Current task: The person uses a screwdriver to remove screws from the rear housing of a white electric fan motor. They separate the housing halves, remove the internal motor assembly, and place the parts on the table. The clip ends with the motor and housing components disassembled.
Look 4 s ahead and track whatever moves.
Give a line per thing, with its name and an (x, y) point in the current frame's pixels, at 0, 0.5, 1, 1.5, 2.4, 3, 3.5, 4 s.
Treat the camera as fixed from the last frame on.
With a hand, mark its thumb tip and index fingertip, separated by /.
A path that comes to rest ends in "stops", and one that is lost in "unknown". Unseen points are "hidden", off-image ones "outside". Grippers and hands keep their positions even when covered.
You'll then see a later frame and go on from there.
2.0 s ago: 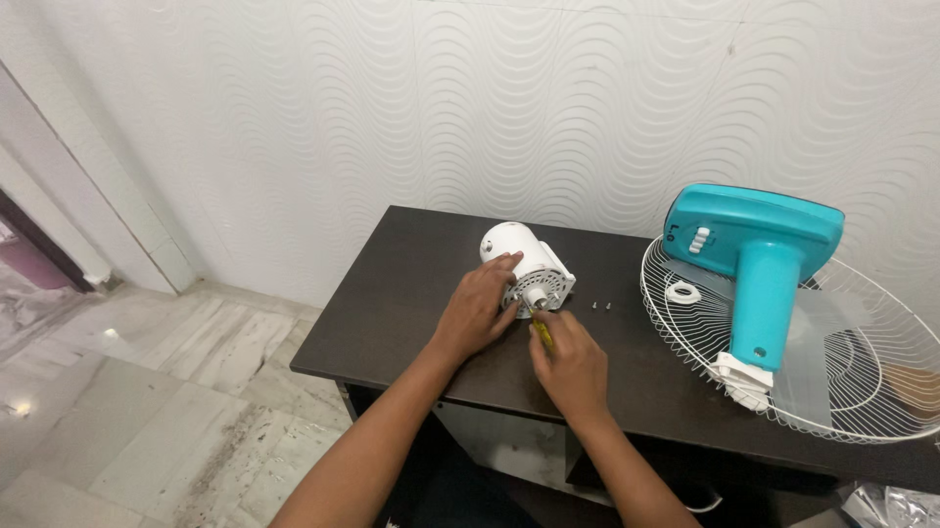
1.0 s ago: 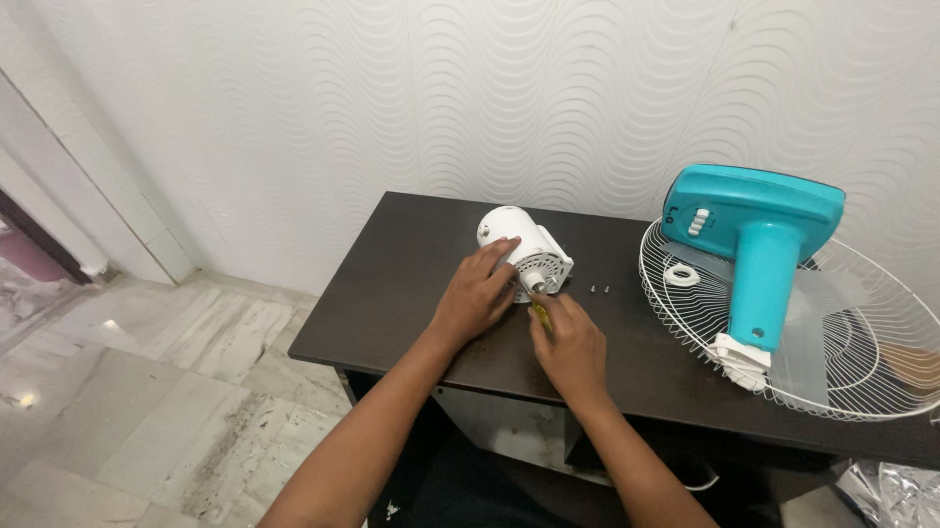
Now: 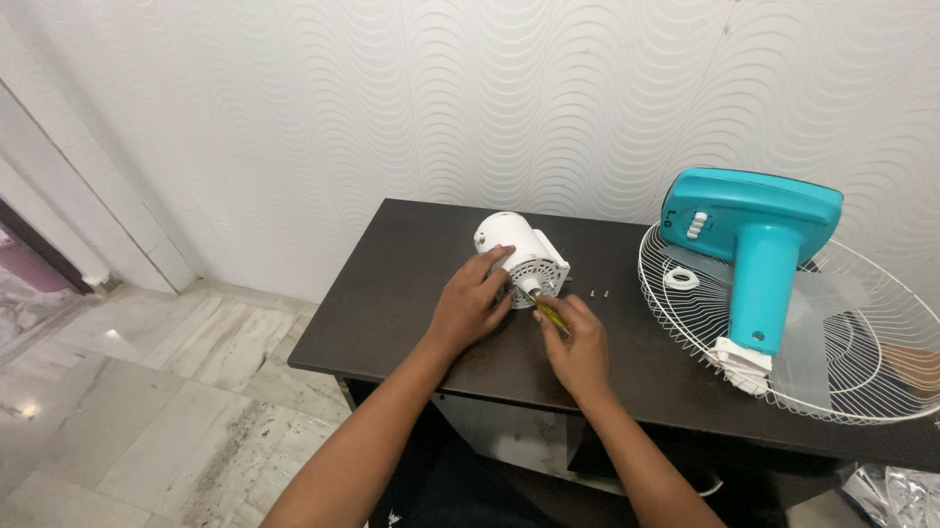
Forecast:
left hand: (510, 292)/(504, 281) (510, 294)/(505, 286) (516, 294)/(514, 283) (517, 292)/(516, 282) (508, 295)/(512, 286) (510, 293)/(512, 285) (524, 313)/(528, 252) (520, 309)/(528, 250)

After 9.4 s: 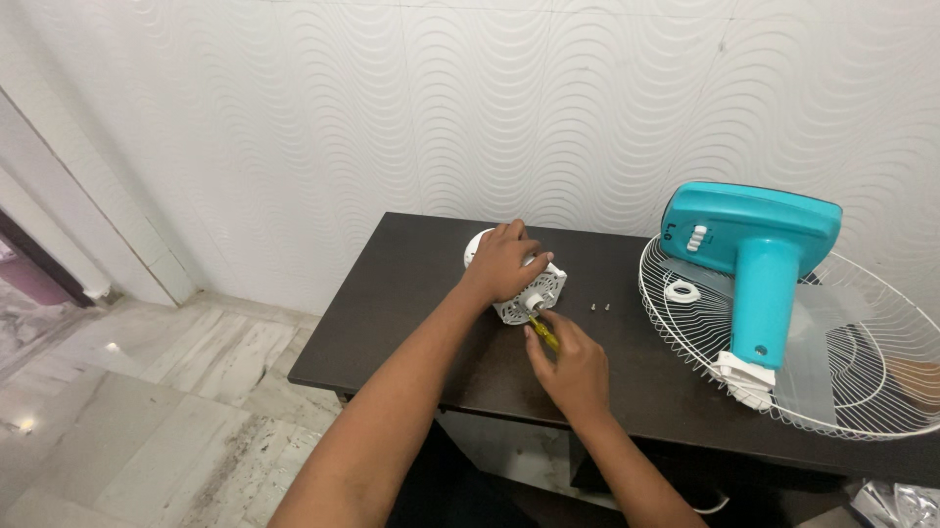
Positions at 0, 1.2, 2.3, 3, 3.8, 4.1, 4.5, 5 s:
left hand: (548, 259)/(538, 254) (520, 317)/(474, 231) (515, 317)/(479, 232) (516, 317)/(496, 235) stops

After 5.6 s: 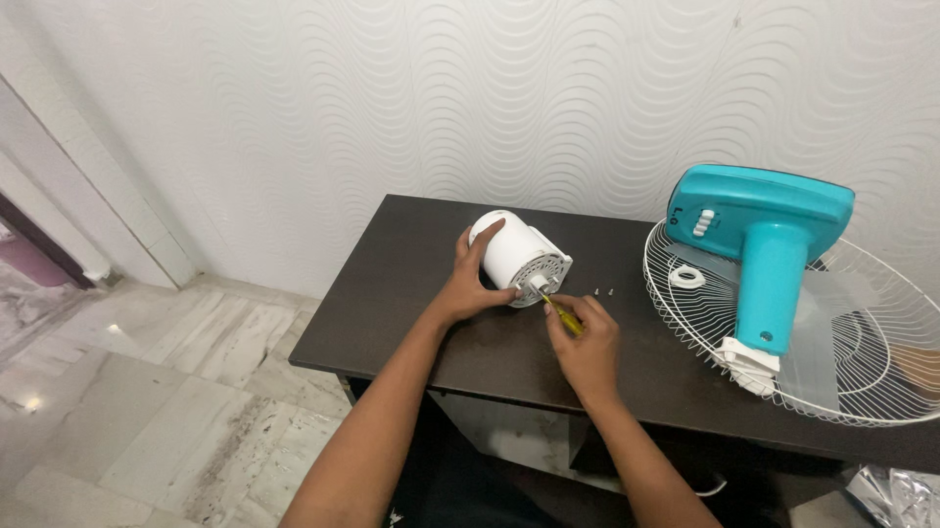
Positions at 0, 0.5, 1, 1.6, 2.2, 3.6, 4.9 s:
left hand: (517, 298)/(500, 223) (517, 300)/(499, 223) (518, 299)/(499, 224) (519, 299)/(502, 224) (518, 301)/(500, 224) (520, 293)/(500, 224) (506, 266)/(498, 225)

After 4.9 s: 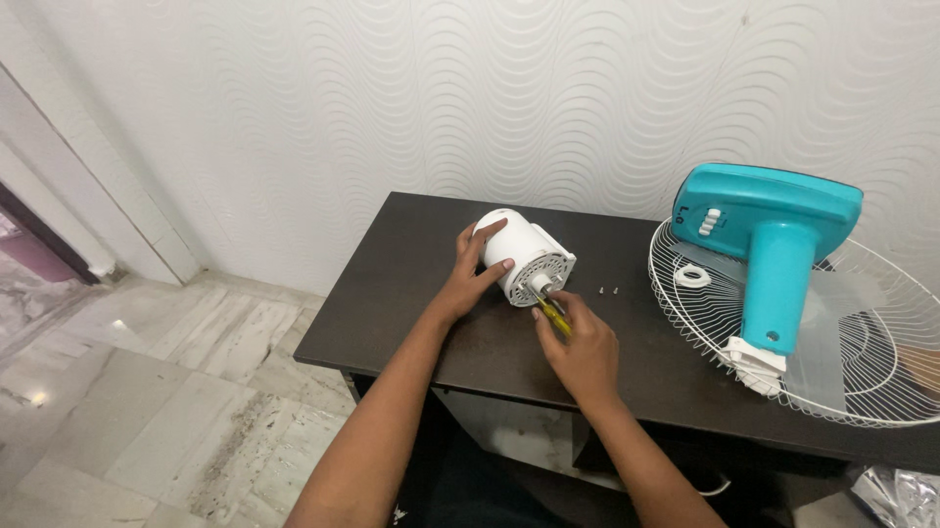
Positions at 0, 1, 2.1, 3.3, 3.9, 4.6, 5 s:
left hand: (510, 264)/(503, 223) (508, 262)/(501, 224) (510, 262)/(499, 226) (526, 275)/(516, 260) (511, 263)/(523, 242) (524, 274)/(511, 227) (519, 272)/(503, 226)

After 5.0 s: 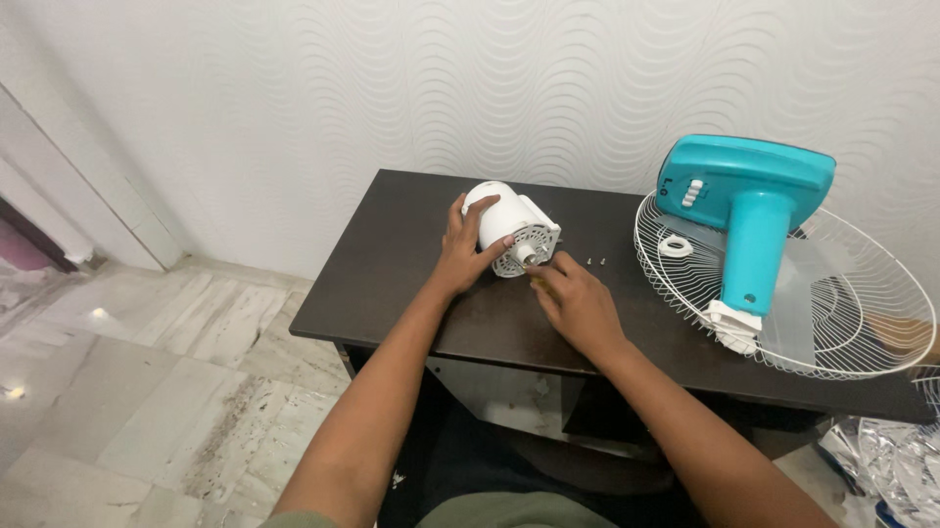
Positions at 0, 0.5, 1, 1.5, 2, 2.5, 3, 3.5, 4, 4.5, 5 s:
yellow-handled screwdriver: (538, 279) (551, 278) (553, 271) (539, 252) (541, 256) (544, 276) (544, 283) (540, 284) (541, 286) stops
left hand: (510, 241)/(494, 197) (511, 244)/(478, 193) stops
right hand: (533, 287)/(529, 270) (537, 280)/(535, 264) (538, 277)/(531, 261) (536, 256)/(530, 251) (540, 265)/(532, 254) (530, 275)/(530, 267) (531, 279)/(531, 269) (528, 286)/(527, 272) (527, 282)/(526, 273) (533, 287)/(527, 272) (532, 289)/(526, 275)

